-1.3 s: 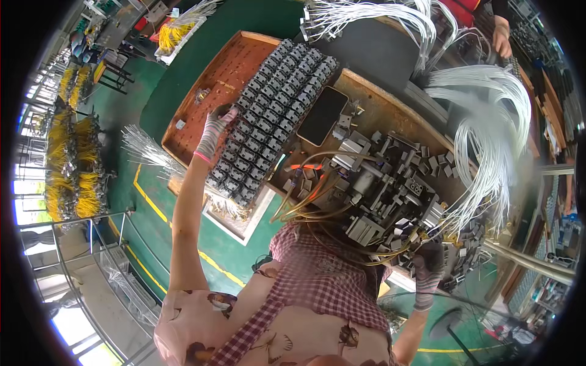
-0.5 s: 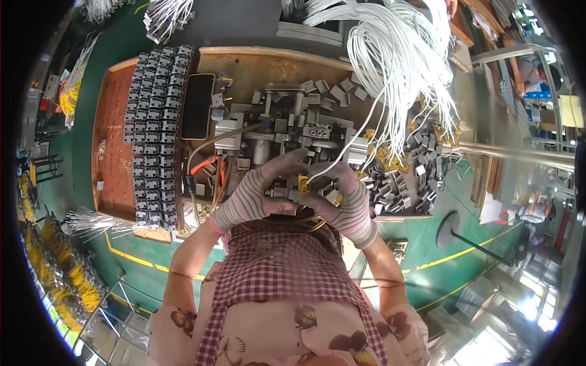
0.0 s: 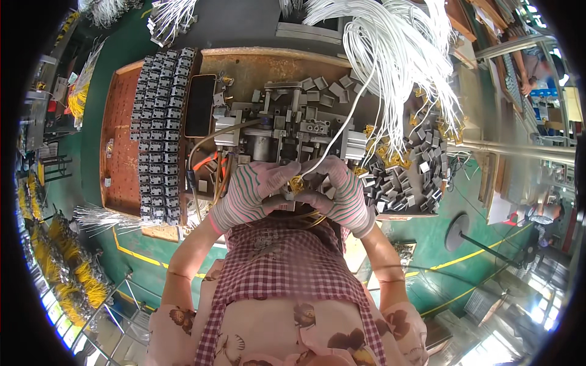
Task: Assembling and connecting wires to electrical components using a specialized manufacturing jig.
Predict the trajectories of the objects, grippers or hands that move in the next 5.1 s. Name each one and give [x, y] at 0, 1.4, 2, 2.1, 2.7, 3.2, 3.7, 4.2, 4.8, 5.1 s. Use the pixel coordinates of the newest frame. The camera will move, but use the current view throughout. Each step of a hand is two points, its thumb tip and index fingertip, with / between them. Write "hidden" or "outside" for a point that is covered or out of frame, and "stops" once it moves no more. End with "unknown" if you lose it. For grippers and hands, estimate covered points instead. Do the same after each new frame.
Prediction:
grey plastic socket housing: [288, 191] [291, 145] [290, 145] [287, 144] [223, 70] stops
grey plastic socket housing: hidden hidden hidden hidden [136, 107] [119, 147] [285, 181] [284, 185] [289, 155] [294, 146]
white wire with brass terminal: [342, 128] [335, 103] [332, 101] [329, 100] [264, 38] stops
white wire with brass terminal: hidden hidden [368, 159] [369, 154] [378, 148] [366, 152] [349, 123] [344, 125] [346, 110] [344, 106]
left hand: [286, 207]/[296, 158] [273, 160]/[288, 147] [277, 161]/[288, 139] [296, 161]/[300, 140] [146, 102]/[136, 97] [117, 147]/[110, 137] [297, 208]/[299, 141] [292, 206]/[283, 150] [290, 169]/[281, 139] [280, 166]/[291, 149]
right hand: [297, 199]/[305, 169] [357, 184]/[367, 164] [348, 207]/[347, 190] [340, 208]/[339, 193] [353, 199]/[355, 188] [327, 198]/[335, 170] [296, 193]/[308, 159] [292, 191]/[299, 161] [287, 181]/[290, 140] [295, 162]/[300, 131]

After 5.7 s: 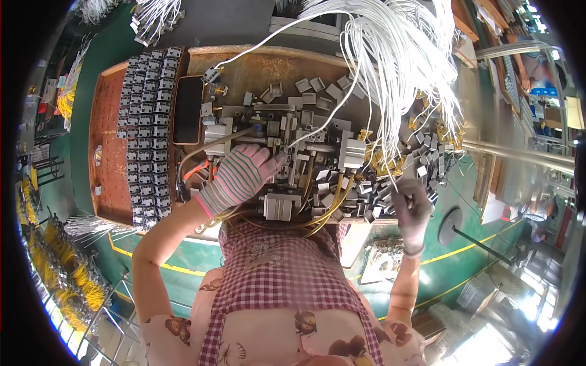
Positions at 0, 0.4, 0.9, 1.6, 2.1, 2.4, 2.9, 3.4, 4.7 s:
grey plastic socket housing: [285, 156] [280, 121] [210, 77] stops
grey plastic socket housing: hidden hidden [127, 135] [264, 191] [283, 210] [283, 208] [281, 207] [285, 156] [171, 106]
white wire with brass terminal: [333, 112] [318, 86] [261, 46] stops
white wire with brass terminal: [389, 172] [362, 170] [375, 159] [335, 136] [319, 137] [319, 131] [317, 127] [314, 92] [238, 44]
left hand: [267, 174]/[282, 156] [278, 134]/[280, 121] [125, 136]/[123, 131] [267, 216]/[264, 168] [287, 229]/[282, 173] [290, 226]/[282, 169] [285, 228]/[284, 190] [277, 182]/[279, 156] [169, 90]/[166, 75]
right hand: [392, 194]/[396, 192] [359, 218]/[353, 200] [359, 200]/[359, 200] [316, 222]/[318, 195] [286, 226]/[298, 189] [286, 222]/[299, 185] [281, 220]/[295, 180] [283, 176]/[289, 139] [353, 233]/[344, 215]

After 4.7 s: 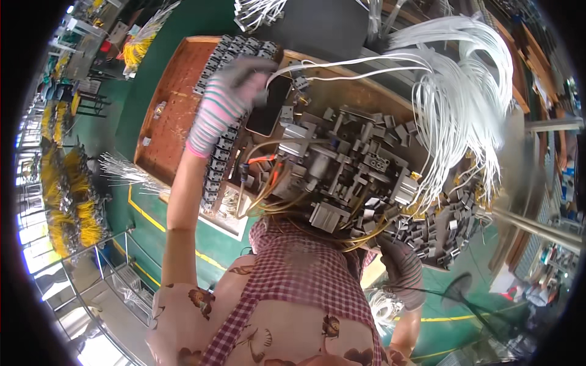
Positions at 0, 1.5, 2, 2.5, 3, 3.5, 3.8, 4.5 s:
grey plastic socket housing: [261, 93] [286, 85] stops
grey plastic socket housing: hidden [332, 215] [341, 180] [341, 172] [343, 171] [360, 167] [333, 67] [328, 70]
white wire with brass terminal: [412, 206] [396, 184] [399, 159] [397, 156] [397, 154] [404, 149] [389, 91] [381, 88]
white wire with brass terminal: hidden hidden hidden hidden hidden hidden [416, 206] [420, 218]
left hand: [268, 79]/[268, 65] [329, 231]/[350, 186] [342, 191]/[340, 159] [323, 184]/[337, 172] [327, 181]/[338, 173] [369, 172]/[358, 175] [337, 65]/[342, 40] [189, 87]/[187, 85]
right hand: [383, 259]/[380, 240] [340, 228]/[357, 204] [337, 206]/[350, 170] [340, 188]/[352, 158] [354, 186]/[360, 167] [407, 204]/[414, 195] [399, 233]/[413, 210] [376, 251]/[390, 255]

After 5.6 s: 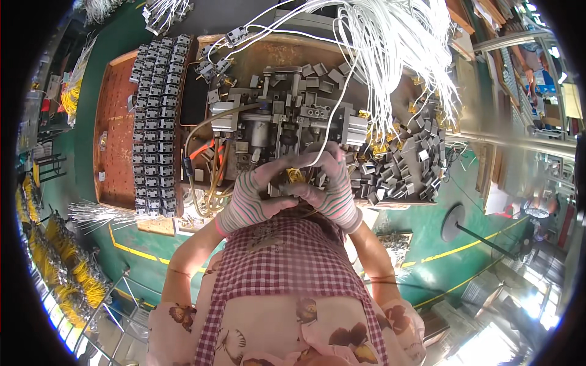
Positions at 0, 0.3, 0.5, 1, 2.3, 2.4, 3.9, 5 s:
grey plastic socket housing: [285, 183] [288, 151] [289, 147] [288, 141] [219, 65] stops
grey plastic socket housing: hidden hidden hidden hidden [132, 87] [135, 87] [284, 186] [288, 136]
white wire with brass terminal: [335, 110] [328, 99] [326, 96] [330, 94] [280, 40] [280, 40] hidden hidden
white wire with brass terminal: hidden hidden hidden hidden [390, 148] [395, 148] [335, 127] [330, 93]
left hand: [292, 200]/[289, 154] [294, 160]/[287, 135] [279, 163]/[282, 139] [271, 154]/[284, 139] [146, 76]/[140, 69] [136, 85]/[131, 81] [286, 205]/[293, 159] [276, 152]/[287, 133]
right hand: [288, 191]/[297, 161] [286, 172]/[291, 132] [285, 167]/[288, 124] [298, 131]/[297, 114] [371, 190]/[378, 173] [375, 183]/[382, 168] [290, 196]/[300, 164] [377, 149]/[382, 143]

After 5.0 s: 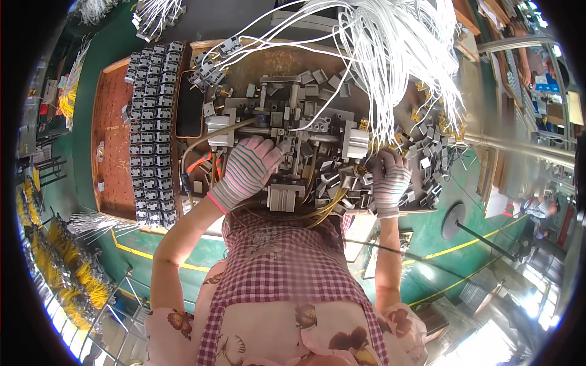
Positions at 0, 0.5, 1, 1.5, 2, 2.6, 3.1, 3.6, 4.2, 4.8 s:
grey plastic socket housing: [287, 145] [292, 137] [211, 76] [211, 76] [211, 76] hidden hidden hidden hidden hidden
grey plastic socket housing: hidden hidden [129, 82] [121, 89] [280, 191] [285, 193] [288, 156] [286, 146] [282, 143] [199, 92]
white wire with brass terminal: [330, 101] [334, 99] [269, 51] [269, 51] hidden hidden hidden hidden hidden hidden
white wire with brass terminal: hidden [365, 171] [372, 136] [369, 148] [335, 126] [333, 125] [328, 103] [326, 99] [321, 99] [270, 71]
white wire with brass terminal: hidden hidden hidden hidden hidden hidden hidden hidden [383, 168] [413, 131]
left hand: [274, 163]/[286, 143] [295, 156]/[293, 137] [127, 74]/[117, 78] [121, 96]/[120, 81] [294, 217]/[290, 140] [286, 209]/[292, 166] [283, 176]/[279, 147] [273, 162]/[285, 147] [279, 158]/[287, 138] [122, 72]/[121, 70]
right hand: [378, 158]/[383, 152] [350, 221]/[353, 205] [335, 180]/[334, 175] [334, 204]/[342, 180] [297, 203]/[309, 170] [293, 203]/[299, 178] [286, 180]/[291, 137] [321, 161]/[328, 139] [369, 224]/[378, 193] [394, 166]/[400, 166]

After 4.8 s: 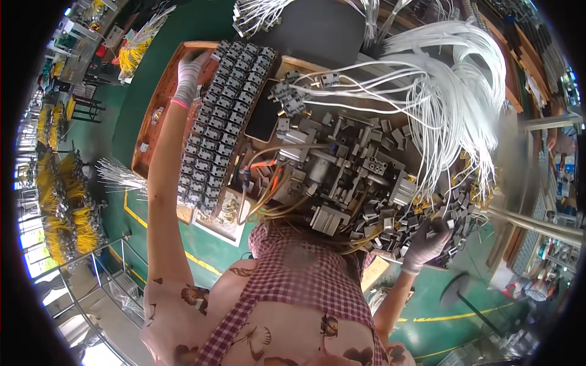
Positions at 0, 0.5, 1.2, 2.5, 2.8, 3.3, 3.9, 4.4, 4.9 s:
grey plastic socket housing: [214, 56] [209, 58] [332, 218] [342, 177] [342, 175] [328, 131] [303, 118] stops
grey plastic socket housing: hidden hidden hidden hidden hidden hidden [217, 51] [330, 206] [335, 220]
white wire with brass terminal: [448, 197] [428, 208] [400, 199] [393, 154] [392, 154] [382, 123] [362, 115] stops
white wire with brass terminal: hidden hidden hidden hidden [417, 228] [418, 204] [427, 201] [403, 183] [391, 180]
left hand: [211, 52]/[209, 49] [210, 51]/[208, 50] [339, 244]/[359, 187] [329, 191]/[344, 177] [334, 190]/[347, 172] [334, 133]/[329, 123] [224, 44]/[216, 47] [324, 227]/[337, 180] [329, 237]/[356, 187]
right hand: [425, 222]/[431, 223] [386, 238]/[392, 229] [348, 224]/[362, 209] [406, 210]/[412, 205] [389, 262]/[402, 248] [396, 229]/[395, 222] [400, 247]/[411, 237] [355, 227]/[374, 208] [341, 229]/[356, 212]

